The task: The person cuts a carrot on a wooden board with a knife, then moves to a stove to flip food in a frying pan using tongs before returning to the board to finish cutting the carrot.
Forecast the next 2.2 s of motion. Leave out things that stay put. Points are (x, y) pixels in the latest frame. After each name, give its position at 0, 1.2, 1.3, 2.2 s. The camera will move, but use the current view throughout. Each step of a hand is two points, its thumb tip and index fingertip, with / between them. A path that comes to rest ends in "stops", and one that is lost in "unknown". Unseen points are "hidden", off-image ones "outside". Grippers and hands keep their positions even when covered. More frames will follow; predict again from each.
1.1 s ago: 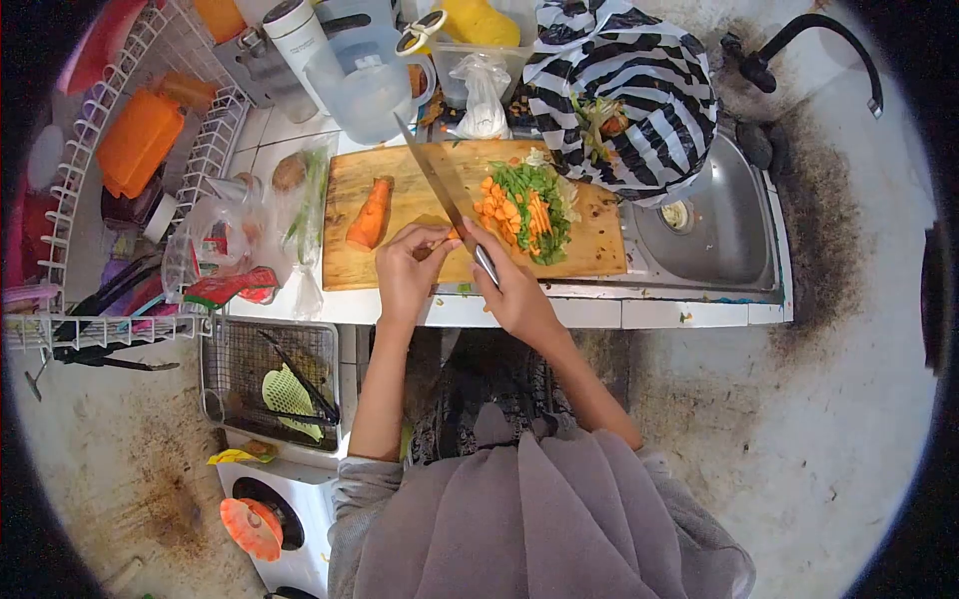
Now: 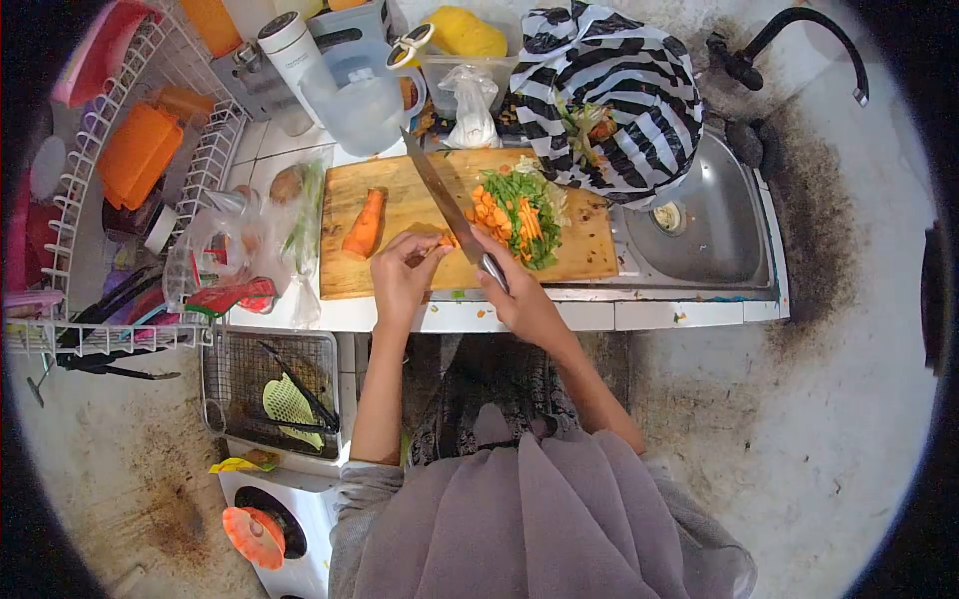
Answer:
large kitchen knife: (451, 210) (432, 206) (433, 209) (458, 237)
small carrot piece: (448, 240) (446, 239) (445, 240) (424, 245)
left hand: (446, 249)/(435, 240) (444, 249)/(438, 240) (445, 248)/(439, 240) (425, 253)/(418, 239)
right hand: (480, 275)/(478, 228) (465, 268)/(458, 224) (463, 270)/(455, 225) (484, 297)/(480, 249)

